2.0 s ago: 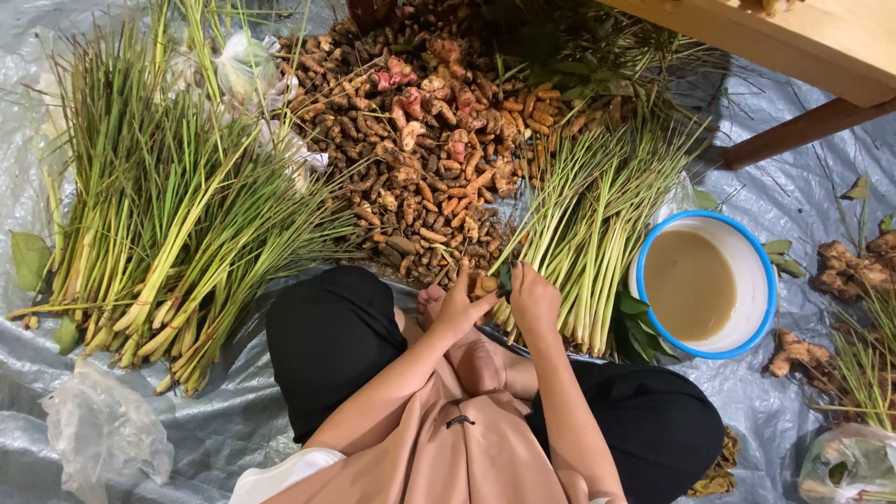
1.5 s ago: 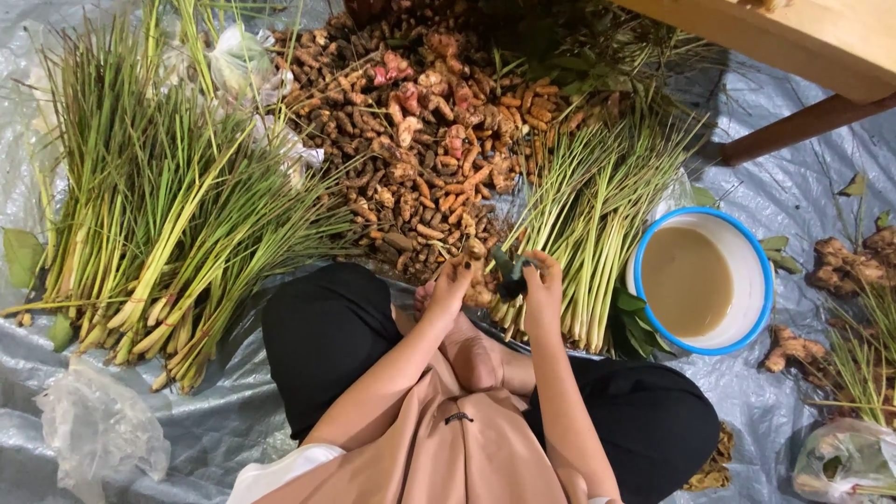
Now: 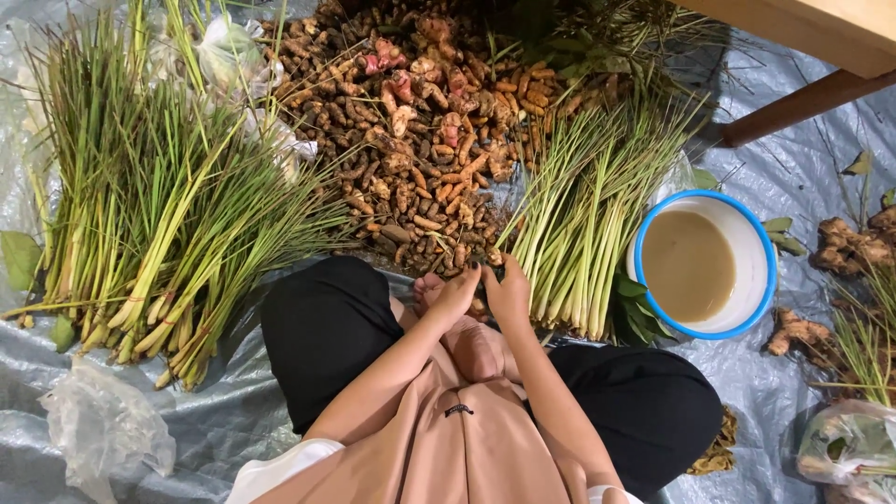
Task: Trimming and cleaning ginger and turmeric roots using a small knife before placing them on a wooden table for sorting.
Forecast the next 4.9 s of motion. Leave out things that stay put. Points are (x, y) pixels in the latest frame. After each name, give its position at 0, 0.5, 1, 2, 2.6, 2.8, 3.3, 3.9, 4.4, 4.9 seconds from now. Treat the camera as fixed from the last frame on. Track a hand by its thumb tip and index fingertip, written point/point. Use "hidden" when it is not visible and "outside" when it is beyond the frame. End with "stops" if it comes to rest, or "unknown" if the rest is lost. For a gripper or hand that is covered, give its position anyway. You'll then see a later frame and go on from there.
dark green scouring cloth: (491, 272) (508, 263) (512, 268) (524, 273) (498, 274) (505, 265) (533, 248) hidden hidden (581, 44)
knobby brown ginger root: (487, 263) (475, 276) (474, 285) (490, 272) (479, 284) (484, 282) (476, 266) (466, 238) (457, 242) outside
left hand: (487, 262)/(483, 276) (458, 247)/(465, 270) (476, 270)/(480, 280) (478, 265)/(481, 282) (484, 273)/(482, 293) (480, 279)/(482, 306) (460, 259)/(472, 279) (454, 212)/(452, 242) (449, 205)/(452, 222) (428, 184)/(477, 213)
right hand: (487, 267)/(498, 254) (515, 264)/(523, 233) (528, 252)/(511, 226) (554, 256)/(527, 250) (496, 275)/(490, 260) (501, 262)/(507, 258) (544, 227)/(549, 196) (499, 251)/(489, 212) (492, 255)/(480, 230) (579, 15)/outside

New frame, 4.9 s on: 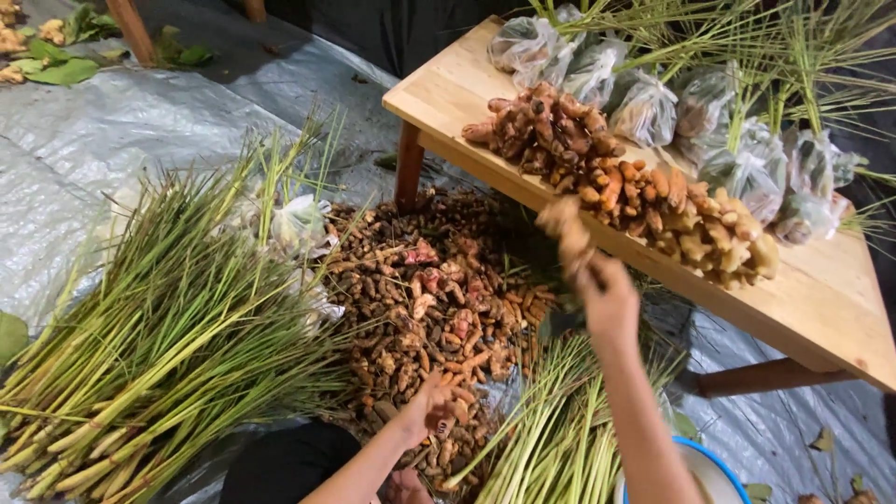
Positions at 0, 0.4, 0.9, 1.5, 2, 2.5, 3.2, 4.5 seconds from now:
dark green scouring cloth: (575, 290) (561, 195) (560, 182) (519, 237) (477, 412) (466, 465) (515, 500) (542, 475)
knobby brown ginger root: (567, 234) (567, 109) (554, 96) (544, 107) stops
left hand: (434, 366)/(473, 402) (448, 382)/(481, 416) (460, 391)/(484, 418) (462, 395)/(481, 416) (458, 411)/(465, 399) (460, 458)/(466, 442) (424, 432)/(424, 423) (436, 356)/(439, 345)
right hand: (575, 272)/(580, 261) (574, 136)/(588, 118) (571, 118)/(576, 95) (541, 186)/(549, 167) (483, 433)/(489, 395) (454, 492)/(479, 466) (533, 498)/(534, 487) (570, 480)/(565, 469)

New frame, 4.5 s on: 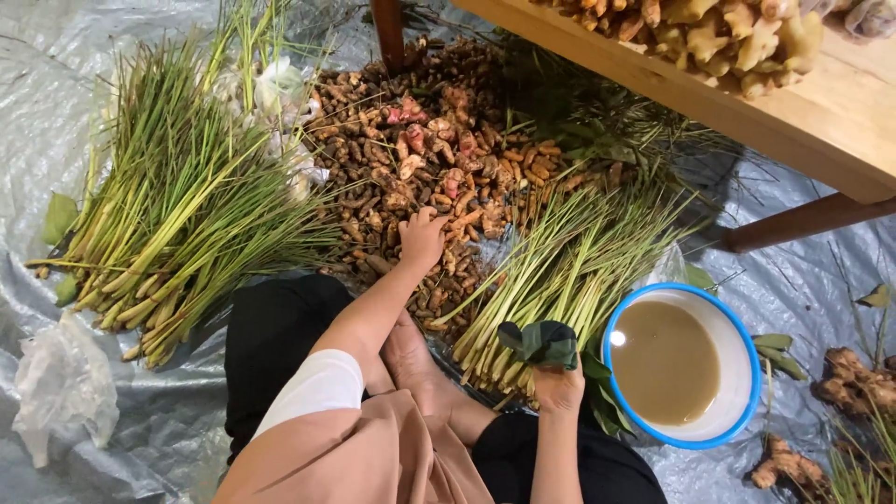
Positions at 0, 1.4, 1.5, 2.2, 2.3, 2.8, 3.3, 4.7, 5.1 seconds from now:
dark green scouring cloth: (540, 343) (516, 336) (517, 338) (535, 343) (534, 344) (521, 347) (527, 343) (515, 333) (520, 335)
small orange turmeric root: hidden hidden hidden (501, 313) (503, 315) (509, 336) (499, 354) (492, 334) (486, 332)
left hand: (440, 232)/(444, 222) (494, 348)/(500, 336) (494, 350)/(500, 337) (498, 322)/(499, 316) (498, 323)/(499, 317) (502, 349)/(503, 338) (508, 367)/(503, 359) (489, 343)/(492, 336) (484, 348)/(493, 324)
right hand: (569, 349)/(566, 339) (512, 346)/(519, 329) (513, 346)/(518, 328) (563, 340)/(545, 328) (560, 340)/(540, 331) (513, 348)/(521, 335) (521, 338)/(512, 350) (505, 342)/(506, 329) (511, 342)/(509, 334)

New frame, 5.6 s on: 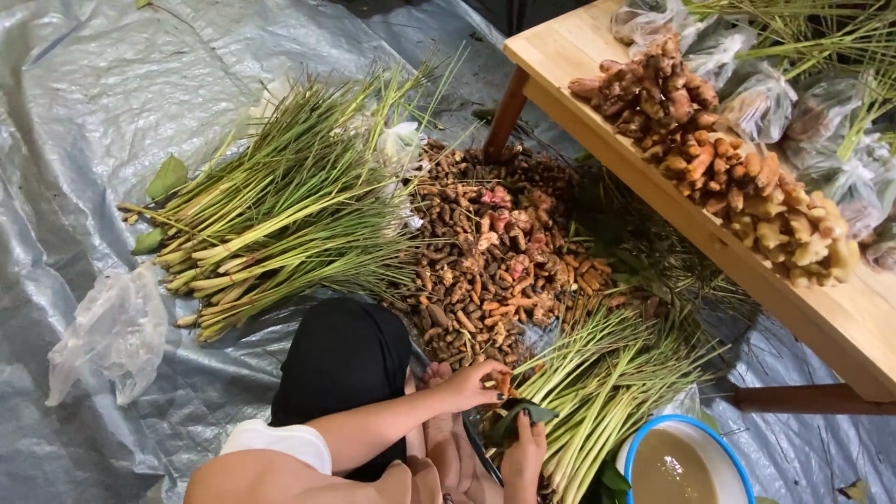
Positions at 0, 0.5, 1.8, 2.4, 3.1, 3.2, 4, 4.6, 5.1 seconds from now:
dark green scouring cloth: (524, 416) (523, 398) (528, 404) (513, 396) (498, 402) (498, 401) (490, 403) (499, 401) (515, 404)
small orange turmeric root: (500, 381) (504, 369) (497, 380) (493, 385) hidden hidden hidden (483, 391) (493, 382)
left hand: (498, 398)/(509, 370) (506, 377)/(513, 366) (503, 381)/(504, 378) (496, 383)/(495, 389) (493, 382)/(490, 389) (492, 381)/(489, 389) (487, 378)/(485, 380) (490, 379)/(487, 385) (489, 369)/(481, 383)
right hand: (525, 415)/(521, 410) (517, 399)/(511, 390) (532, 388)/(527, 389) (500, 397)/(508, 386) (501, 407)/(508, 390) (502, 409)/(508, 392) (496, 409)/(507, 396) (503, 399)/(502, 405) (525, 404)/(528, 402)

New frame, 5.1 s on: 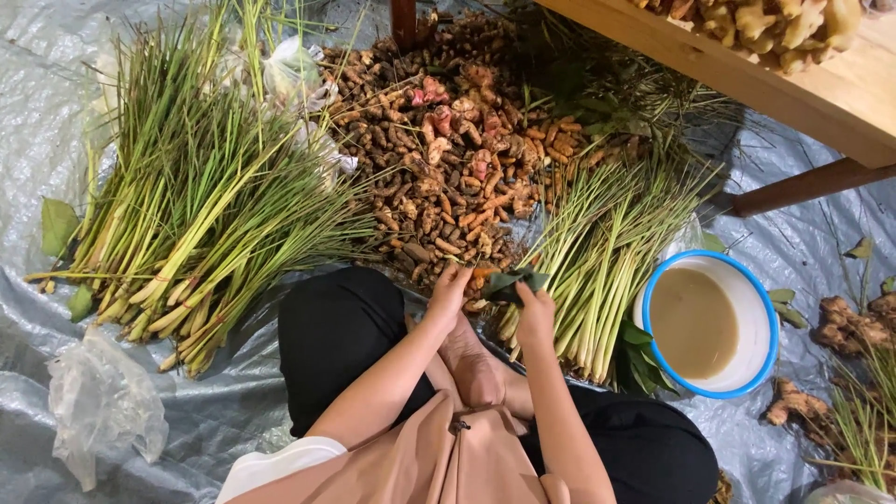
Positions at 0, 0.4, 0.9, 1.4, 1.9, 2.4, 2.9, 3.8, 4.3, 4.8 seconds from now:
dark green scouring cloth: (511, 284) (508, 281) (517, 285) (511, 286) (514, 285) (506, 288) (504, 302) (505, 289) stops
small orange turmeric root: (482, 274) (493, 263) (498, 270) (494, 268) (496, 270) (492, 270) (500, 275) (487, 283) (490, 286) hidden
left hand: (473, 264)/(470, 281) (483, 267)/(479, 272) (491, 279)/(491, 274) (490, 280)/(488, 276) (493, 284)/(489, 282) (485, 281)/(485, 282) (495, 284)/(492, 283) (489, 285)/(492, 275) (494, 289)/(492, 286) (493, 291)/(492, 288)
right hand: (520, 282)/(523, 277) (506, 279)/(505, 275) (515, 279)/(511, 277) (509, 285)/(508, 280) (513, 283)/(513, 283) (504, 283)/(500, 294) (519, 275)/(528, 284) (504, 292)/(504, 275) (516, 284)/(512, 277) (504, 303)/(509, 286)

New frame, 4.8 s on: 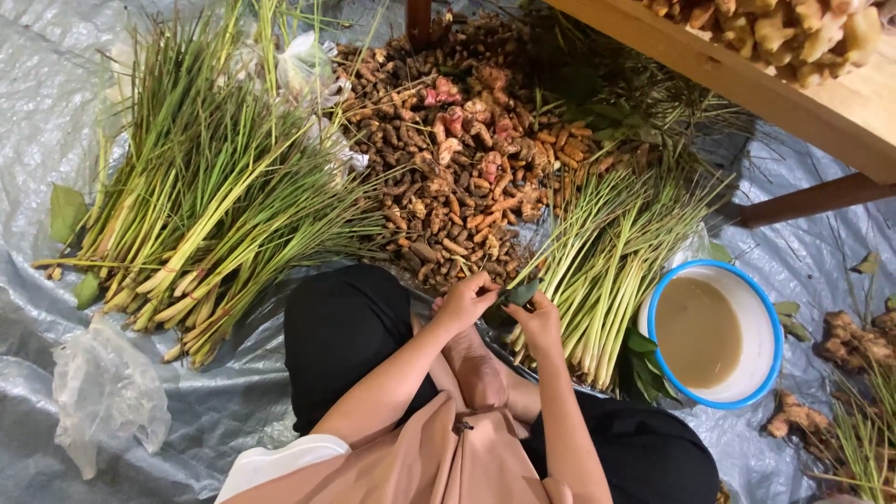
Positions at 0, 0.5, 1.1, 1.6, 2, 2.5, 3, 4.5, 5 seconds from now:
dark green scouring cloth: (515, 297) (506, 298) (509, 295) (540, 296) (514, 307) (523, 298) (544, 288) (514, 285) (521, 299)
left hand: (498, 294)/(497, 291) (489, 287)/(487, 286) (487, 289)/(487, 289) (497, 286)/(493, 288) (498, 285)/(497, 284) (501, 289)/(499, 277) (499, 286)/(500, 271) (492, 291)/(495, 285) (500, 297)/(510, 288)
right hand: (508, 306)/(513, 290) (501, 303)/(517, 293) (512, 298)/(517, 285) (550, 293)/(551, 280) (526, 297)/(524, 293) (513, 302)/(521, 289) (541, 297)/(549, 277) (510, 292)/(528, 287) (538, 289)/(527, 286)

